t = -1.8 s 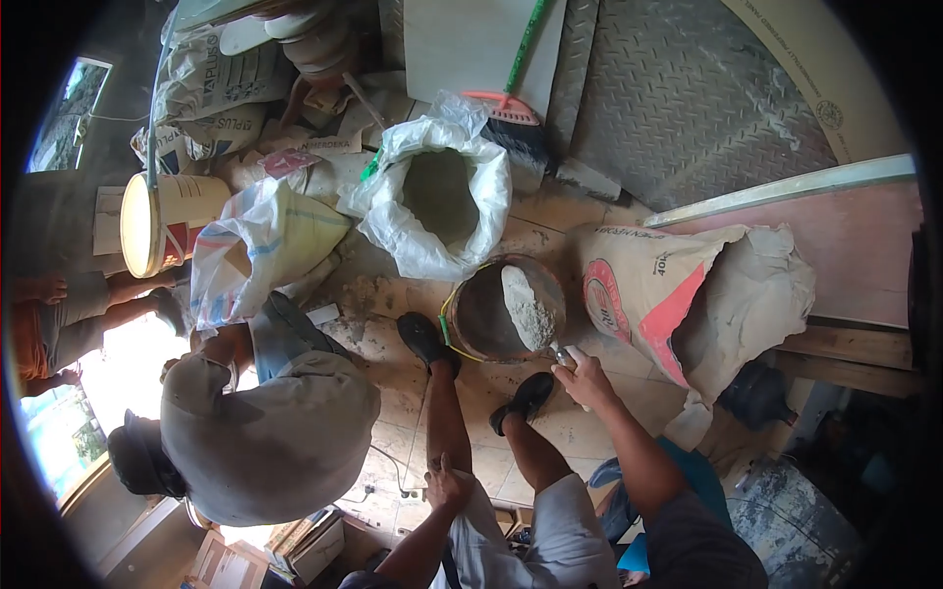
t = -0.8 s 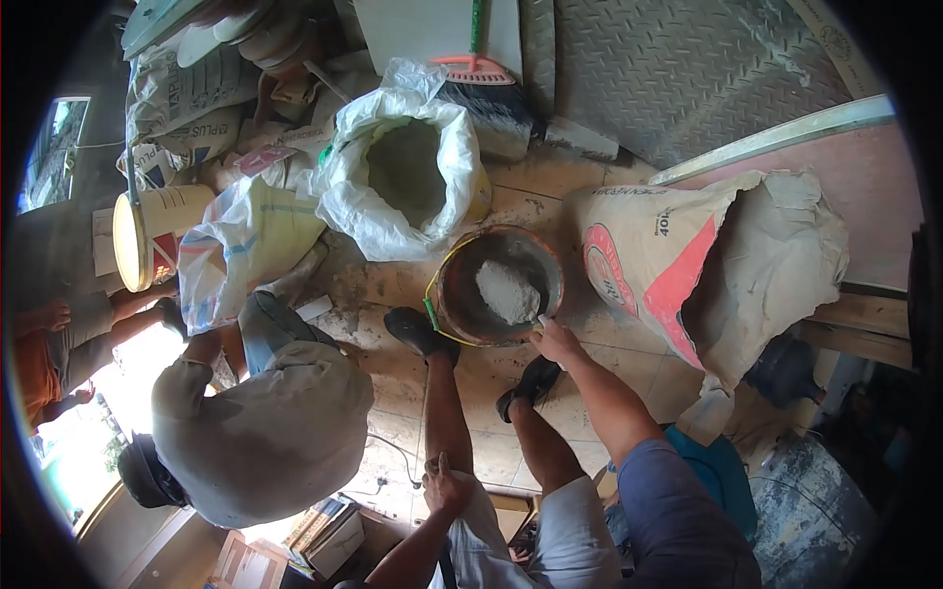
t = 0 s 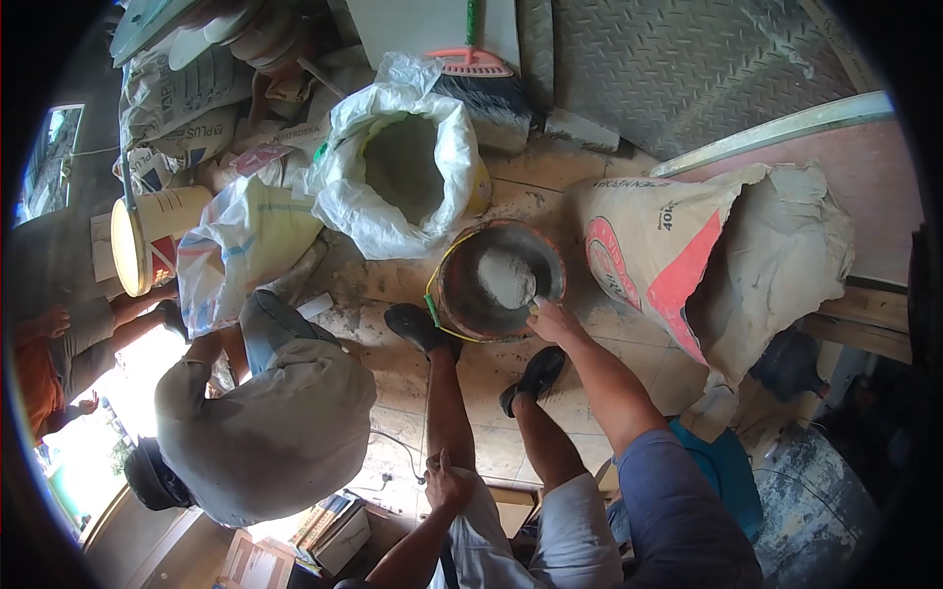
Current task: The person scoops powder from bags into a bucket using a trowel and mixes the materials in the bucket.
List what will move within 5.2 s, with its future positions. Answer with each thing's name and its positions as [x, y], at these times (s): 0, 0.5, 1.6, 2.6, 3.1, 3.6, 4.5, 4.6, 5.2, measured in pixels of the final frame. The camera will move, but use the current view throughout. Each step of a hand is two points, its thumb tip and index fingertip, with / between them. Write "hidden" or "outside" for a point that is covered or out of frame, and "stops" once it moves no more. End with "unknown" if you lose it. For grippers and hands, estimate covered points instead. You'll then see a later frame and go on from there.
metal trowel with wooden handle: [513, 284] [522, 296] [514, 281] [522, 285] [660, 335] [708, 241] hidden hidden [680, 250]
right hand: [532, 318]/[540, 300] [526, 335]/[540, 320] [516, 322]/[531, 313] [545, 320]/[547, 313] [665, 439]/[682, 407] [706, 261]/[702, 258] [634, 294]/[633, 292] [635, 290]/[633, 287] [686, 290]/[683, 285]

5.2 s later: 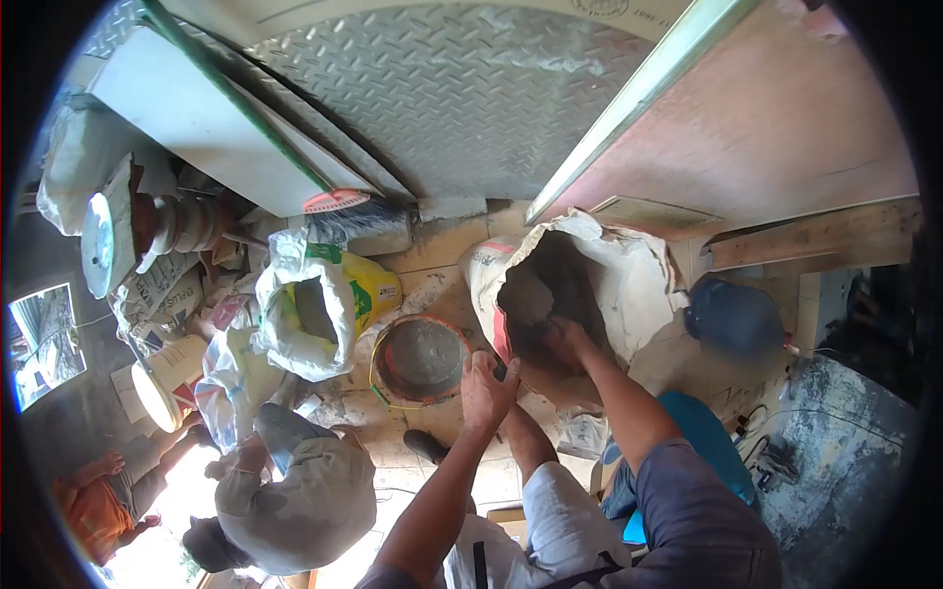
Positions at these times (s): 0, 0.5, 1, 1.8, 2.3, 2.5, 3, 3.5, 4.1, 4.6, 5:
metal trowel with wooden handle: [532, 302] [578, 320] [495, 386] [429, 369] [427, 367] [420, 378] [418, 379] [431, 369] [432, 353] [446, 368] [577, 302]
left hand: [514, 364]/[494, 368] [398, 479]/[384, 479] [390, 536]/[378, 535] [401, 548]/[395, 547] [402, 549]/[395, 550] [406, 547]/[399, 548] [406, 549]/[400, 549] [408, 548]/[399, 548] [409, 547]/[401, 548] [408, 541]/[398, 539] [471, 444]/[445, 445]
right hand: [545, 336]/[546, 329] [592, 383]/[593, 360] [511, 451]/[515, 445] [437, 398]/[442, 394] [435, 393]/[443, 386] [427, 397]/[431, 396] [421, 406]/[427, 403] [446, 409]/[451, 390] [430, 385]/[438, 373] [452, 427]/[463, 408] [593, 341]/[593, 323]

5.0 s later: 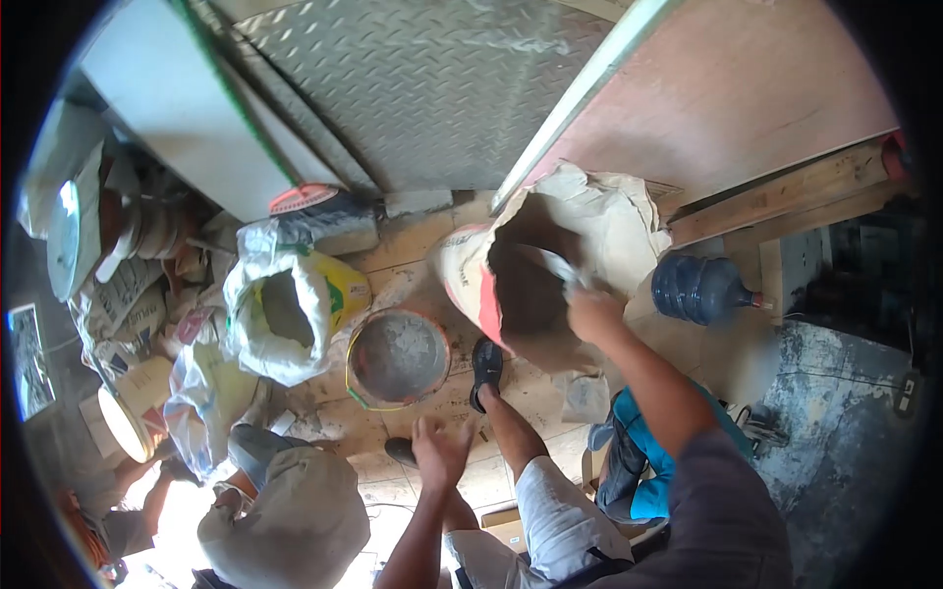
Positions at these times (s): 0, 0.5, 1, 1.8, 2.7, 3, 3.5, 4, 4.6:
metal trowel with wooden handle: [558, 268] hidden hidden [534, 276] [454, 340] [397, 377] [410, 360] [409, 363] [405, 355]
left hand: [470, 425]/[442, 430] [516, 322]/[485, 321] [505, 331]/[482, 330] [414, 449]/[394, 446] [433, 556]/[417, 551] [463, 536]/[443, 530] [483, 530]/[458, 527] [475, 530]/[455, 528] [471, 528]/[457, 529]
right hand: [579, 304]/[576, 288] [543, 294]/[543, 293] [493, 308]/[494, 304] [552, 318]/[559, 316] [504, 396]/[494, 369] [442, 408]/[444, 399] [438, 376]/[438, 361] [439, 374]/[437, 357] [420, 383]/[432, 375]

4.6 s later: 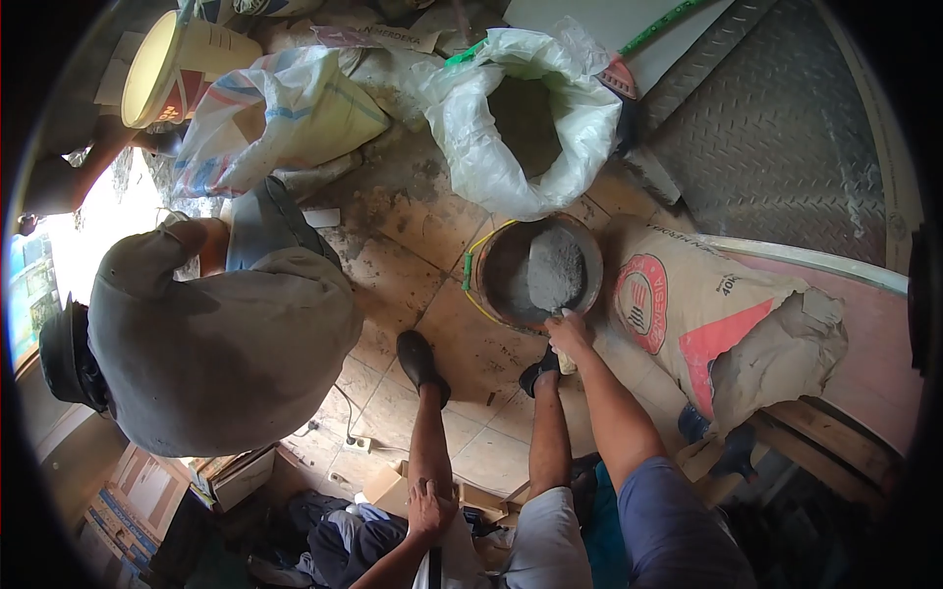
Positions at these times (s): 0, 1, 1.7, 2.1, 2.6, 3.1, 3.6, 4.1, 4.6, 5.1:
metal trowel with wooden handle: [556, 280] [575, 284] [742, 338] [726, 325] [706, 311] [686, 298] [759, 356] [766, 390] [553, 299] [537, 290]
left hand: [455, 494]/[432, 483] [452, 496]/[424, 476] [492, 477]/[473, 457] [501, 499]/[478, 482] [514, 483]/[498, 465] [514, 483]/[504, 466] [482, 489]/[462, 466] [431, 498]/[405, 461] [408, 499]/[392, 461] [394, 498]/[379, 464]
right hand: [549, 317]/[557, 319] [581, 337]/[594, 328] [743, 365]/[739, 364] [677, 324]/[673, 323] [689, 324]/[699, 322] [681, 326]/[675, 322] [745, 402]/[744, 403] [737, 456]/[731, 457] [533, 332]/[530, 338] [516, 317]/[513, 320]

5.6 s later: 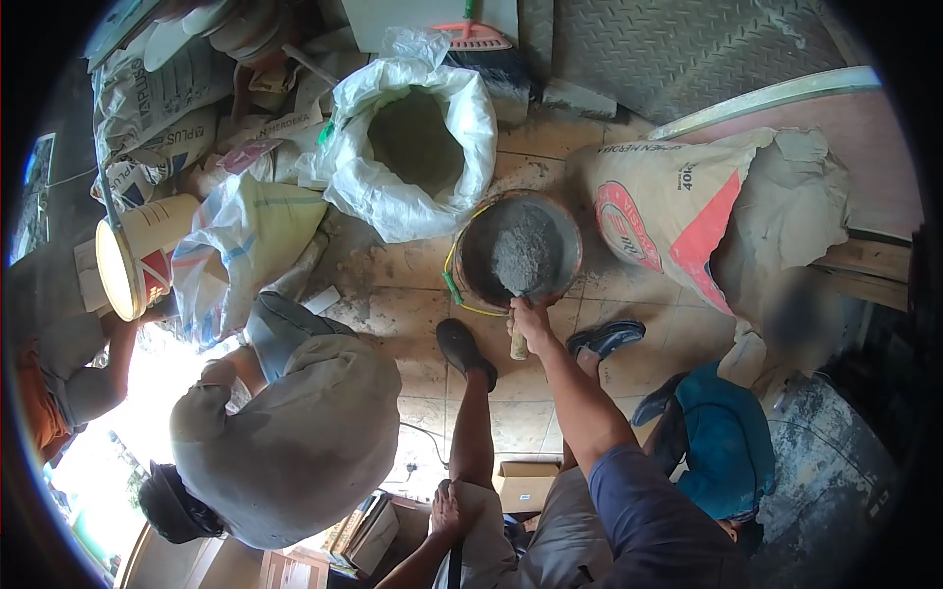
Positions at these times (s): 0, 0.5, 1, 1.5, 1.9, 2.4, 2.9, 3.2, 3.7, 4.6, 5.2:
metal trowel with wooden handle: [517, 269] [509, 273] [530, 251] [550, 253] [793, 273] [695, 231] [633, 211] [718, 213] [779, 258] [529, 265] [533, 262]
left hand: [482, 505]/[457, 480] [483, 506]/[458, 481] [488, 504]/[461, 480] [495, 500]/[466, 478] [520, 491]/[497, 467] [580, 474]/[558, 458] [581, 478]/[555, 466] [560, 479]/[534, 462] [509, 472]/[471, 452] [491, 474]/[466, 455] [491, 471]/[468, 455]
right hand: [512, 300]/[515, 303] [502, 301]/[503, 307] [528, 300]/[540, 293] [559, 304]/[573, 290] [796, 342]/[802, 330] [652, 234]/[649, 233] [646, 251]/[637, 243] [726, 254]/[725, 256] [782, 338]/[782, 340] [529, 300]/[529, 300] [550, 303]/[559, 290]

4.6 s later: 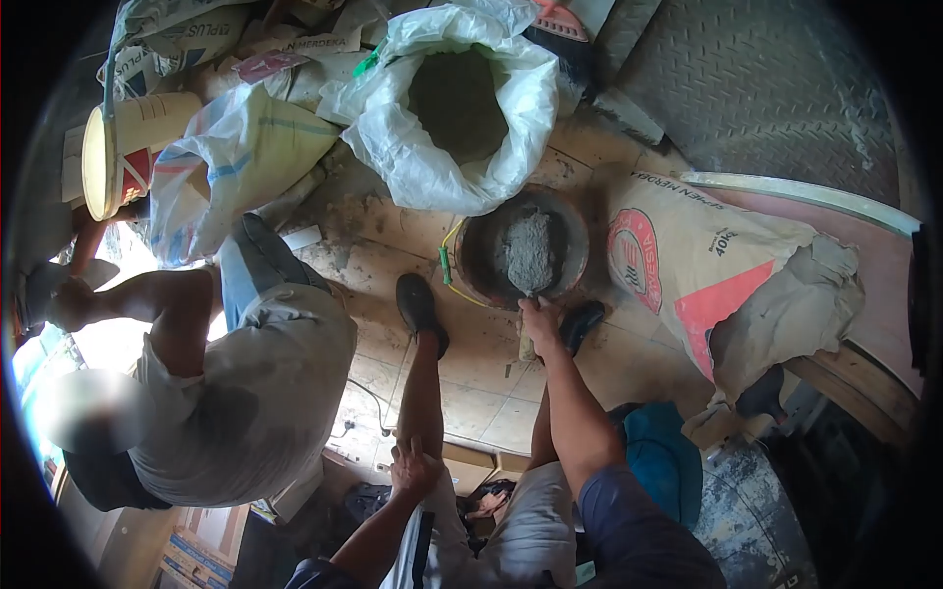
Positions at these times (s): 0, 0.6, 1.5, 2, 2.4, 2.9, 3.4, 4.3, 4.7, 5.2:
metal trowel with wooden handle: [530, 265] [535, 263] [566, 157] [537, 177] [525, 187] [514, 194] [475, 193] hidden hidden hidden
left hand: [437, 463]/[416, 438] [438, 460]/[418, 439] [442, 404]/[404, 384] [391, 151]/[377, 143] [384, 150]/[376, 147] [406, 143]/[396, 140] [382, 145]/[373, 141] [385, 137]/[375, 137] [408, 137]/[393, 135] [408, 150]/[391, 145]
right hand: [520, 301]/[520, 299] [541, 310]/[553, 299] [588, 262]/[608, 228] [471, 149]/[475, 140] [500, 145]/[499, 146] [502, 176]/[505, 180] [453, 165]/[452, 172] [474, 140]/[476, 148] [463, 153]/[464, 147] [453, 141]/[458, 144]

